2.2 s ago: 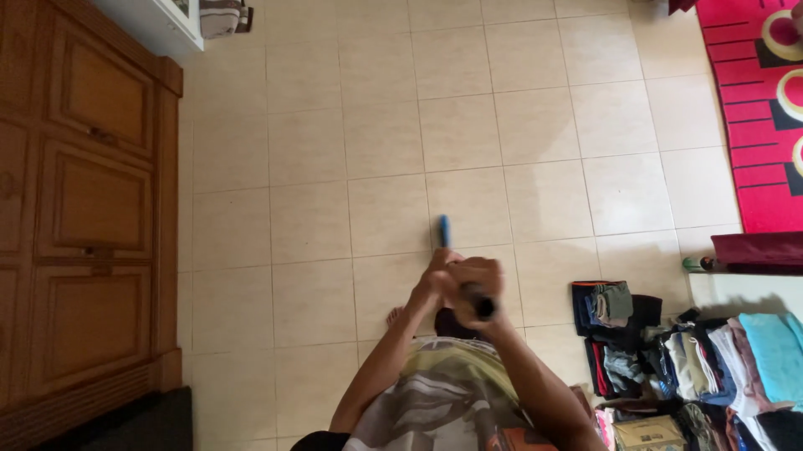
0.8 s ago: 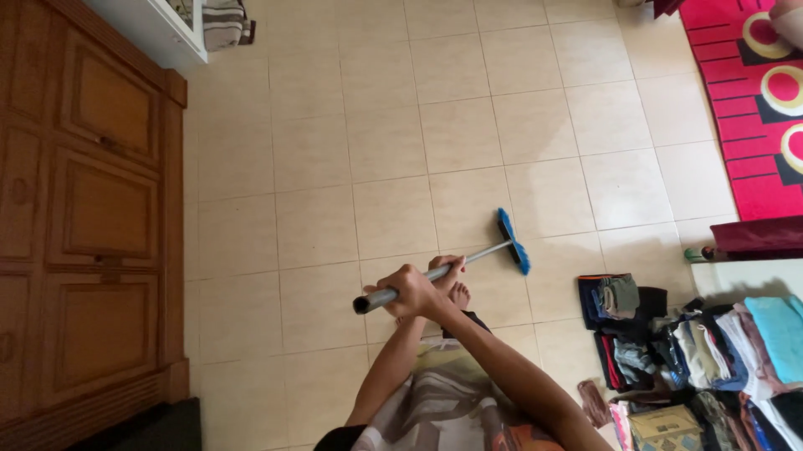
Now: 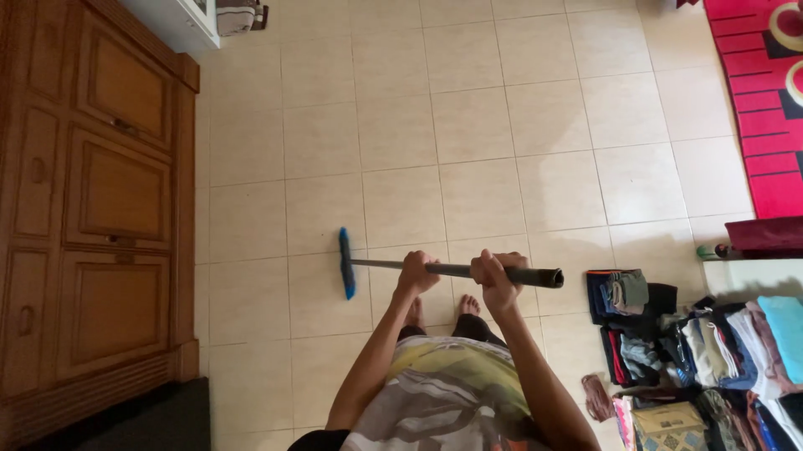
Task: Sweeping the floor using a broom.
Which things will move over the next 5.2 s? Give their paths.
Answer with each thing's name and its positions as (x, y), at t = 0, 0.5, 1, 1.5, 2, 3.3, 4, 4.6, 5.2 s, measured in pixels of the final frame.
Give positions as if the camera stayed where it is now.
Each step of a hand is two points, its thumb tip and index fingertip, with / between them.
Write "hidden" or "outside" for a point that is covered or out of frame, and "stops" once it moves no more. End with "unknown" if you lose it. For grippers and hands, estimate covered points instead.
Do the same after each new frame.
broom with blue head and gray handle: (427, 268) (501, 270) (505, 277) (453, 269) (483, 272) (455, 304) (438, 311) (430, 324) (470, 329)
left hand: (440, 261)/(433, 271) (512, 280)/(505, 269) (519, 280)/(512, 281) (457, 262)/(452, 272) (497, 274)/(496, 263) (480, 300)/(474, 307) (449, 314)/(446, 298) (437, 311)/(432, 318) (484, 320)/(480, 313)
right hand: (488, 251)/(495, 285) (448, 292)/(461, 304) (550, 280)/(555, 307) (517, 248)/(528, 279) (413, 288)/(426, 297) (456, 315)/(467, 325) (378, 341)/(403, 356) (497, 319)/(505, 350) (401, 365)/(407, 373)

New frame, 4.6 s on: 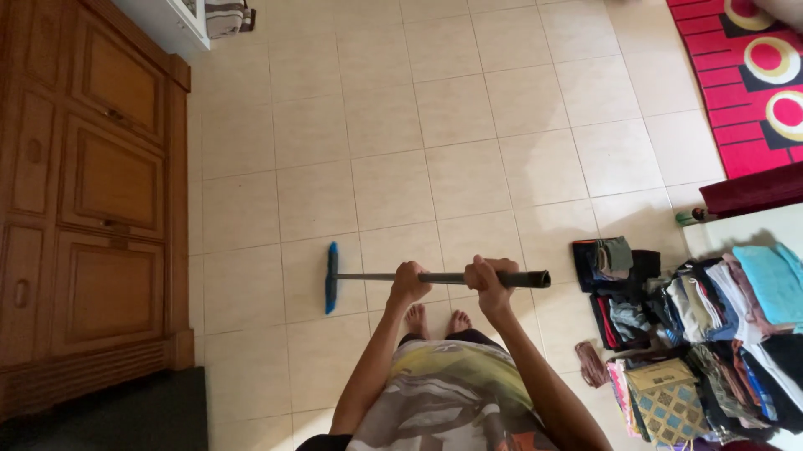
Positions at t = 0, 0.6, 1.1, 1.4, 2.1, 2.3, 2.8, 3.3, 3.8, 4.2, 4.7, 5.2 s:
broom with blue head and gray handle: (420, 277) (458, 279) (467, 279) (449, 274) (495, 275) (485, 275) (449, 273) (474, 277) (486, 294) (455, 306) (469, 310) (450, 318)
left hand: (428, 273)/(423, 280) (473, 279)/(469, 273) (482, 273)/(471, 280) (454, 271)/(449, 279) (505, 272)/(499, 262) (493, 265)/(487, 263) (452, 261)/(447, 271) (479, 266)/(480, 274) (502, 286)/(496, 288) (466, 298)/(462, 303) (486, 298)/(480, 302) (469, 312)/(466, 302)
right hand: (481, 253)/(490, 284) (391, 302)/(397, 309) (488, 282)/(499, 299) (520, 253)/(526, 283) (438, 297)/(452, 308) (432, 292)/(449, 300) (513, 244)/(524, 273) (480, 284)/(499, 306) (444, 319)/(445, 321) (515, 297)/(528, 329) (499, 310)/(515, 342) (372, 347)/(398, 359)

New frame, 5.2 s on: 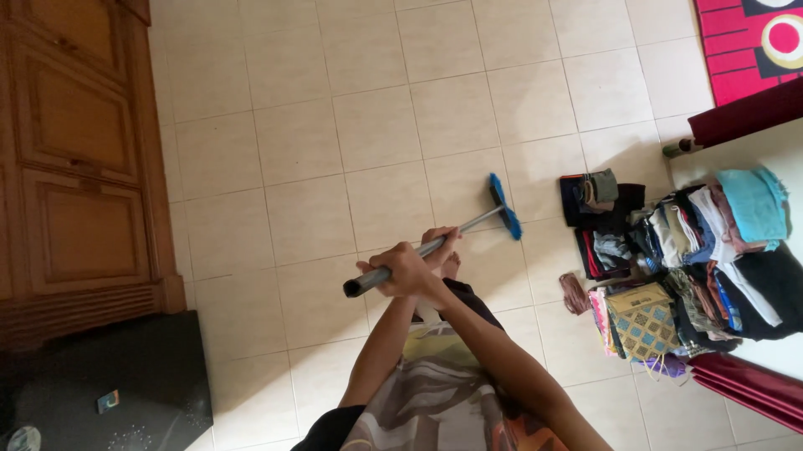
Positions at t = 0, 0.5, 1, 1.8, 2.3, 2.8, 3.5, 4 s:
broom with blue head and gray handle: (439, 241) (422, 260) (423, 267) (468, 262) (424, 258) (480, 253) (446, 240) (355, 236)
left hand: (457, 238)/(455, 229) (437, 256)/(435, 255) (433, 259)/(432, 267) (470, 254)/(470, 249) (426, 253)/(424, 262) (491, 247)/(488, 250) (463, 242)/(462, 240) (369, 235)/(367, 241)
right hand: (363, 265)/(389, 277) (445, 260)/(449, 274) (473, 253)/(491, 284) (418, 295)/(433, 305) (491, 241)/(500, 269) (500, 259)/(523, 281) (444, 254)/(455, 263) (402, 218)/(417, 249)

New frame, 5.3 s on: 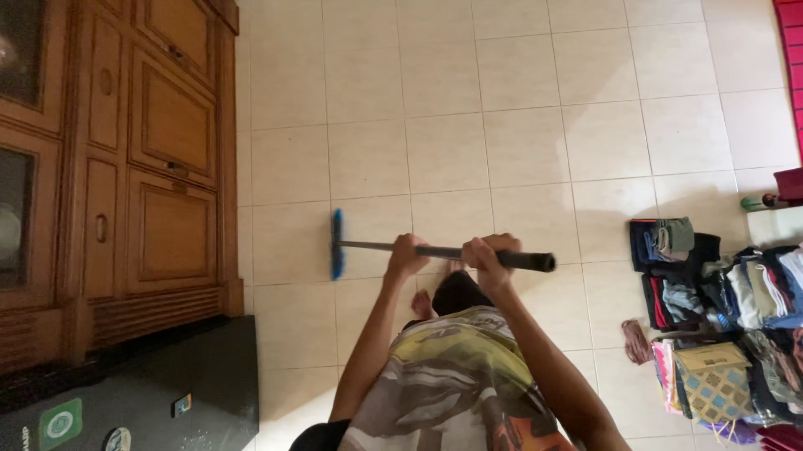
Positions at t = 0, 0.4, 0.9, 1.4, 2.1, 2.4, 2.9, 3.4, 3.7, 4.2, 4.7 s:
broom with blue head and gray handle: (417, 249) (445, 223) (471, 180) (448, 164) (483, 118) (461, 117) (389, 110) (387, 91) (380, 95) (372, 63) (378, 76)
left hand: (429, 249)/(424, 254) (456, 225)/(452, 229) (486, 182)/(476, 190) (452, 180)/(448, 184) (484, 145)/(492, 136) (446, 123)/(466, 126) (402, 132)/(398, 138) (414, 123)/(409, 122) (407, 121)/(403, 116) (390, 90)/(397, 99) (395, 96)/(386, 108)
right hand: (473, 241)/(482, 267) (496, 210)/(511, 234) (421, 207)/(447, 213) (514, 127)/(522, 161) (441, 132)/(460, 140) (418, 123)/(438, 129) (436, 59)/(444, 90) (368, 29)/(386, 57) (297, 79)/(307, 86) (345, 25)/(357, 32) (416, 9)/(426, 41)

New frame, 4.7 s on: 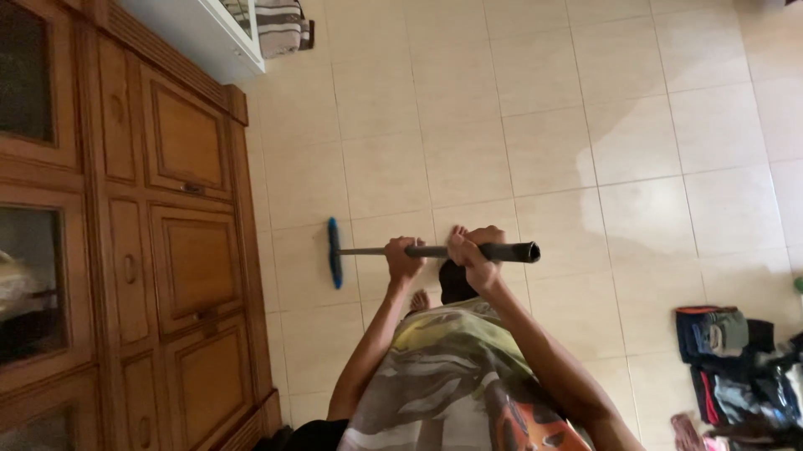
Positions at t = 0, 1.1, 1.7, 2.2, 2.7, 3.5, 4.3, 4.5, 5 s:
broom with blue head and gray handle: (410, 251) (481, 157) (489, 143) (492, 121) (477, 57) (483, 30) (448, 27) (443, 35) outside
left hand: (424, 239)/(414, 251) (488, 164)/(486, 168) (490, 146)/(484, 163) (503, 126)/(498, 126) (488, 88)/(480, 98) (496, 64)/(484, 74) (455, 61)/(458, 64) (450, 61)/(438, 72) outside/(511, 10)
right hand: (463, 231)/(475, 261) (494, 153)/(506, 167) (546, 94)/(557, 127) (441, 136)/(446, 138) (510, 7)/(514, 23) outside outside outside outside

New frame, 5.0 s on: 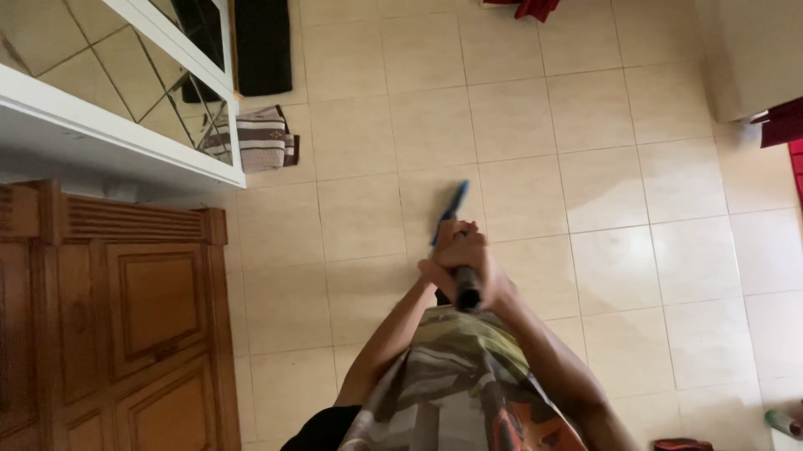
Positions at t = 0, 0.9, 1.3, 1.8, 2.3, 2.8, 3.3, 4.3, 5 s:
broom with blue head and gray handle: (457, 237) (435, 184) (452, 159) (452, 140) (442, 116) (408, 118) (423, 97) (398, 84) (426, 28)
left hand: (474, 238)/(466, 245) (442, 184)/(436, 198) (459, 157)/(454, 179) (472, 132)/(464, 147) (453, 133)/(447, 143) (420, 126)/(414, 142) (438, 112)/(441, 112) (409, 96)/(404, 110) (440, 48)/(442, 29)
right hand: (426, 265)/(446, 281) (501, 159)/(507, 174) (496, 124)/(502, 148) (390, 151)/(406, 160) (494, 75)/(502, 94) (458, 73)/(476, 100) (362, 97)/(380, 112) (450, 33)/(460, 61) (375, 41)/(394, 55)

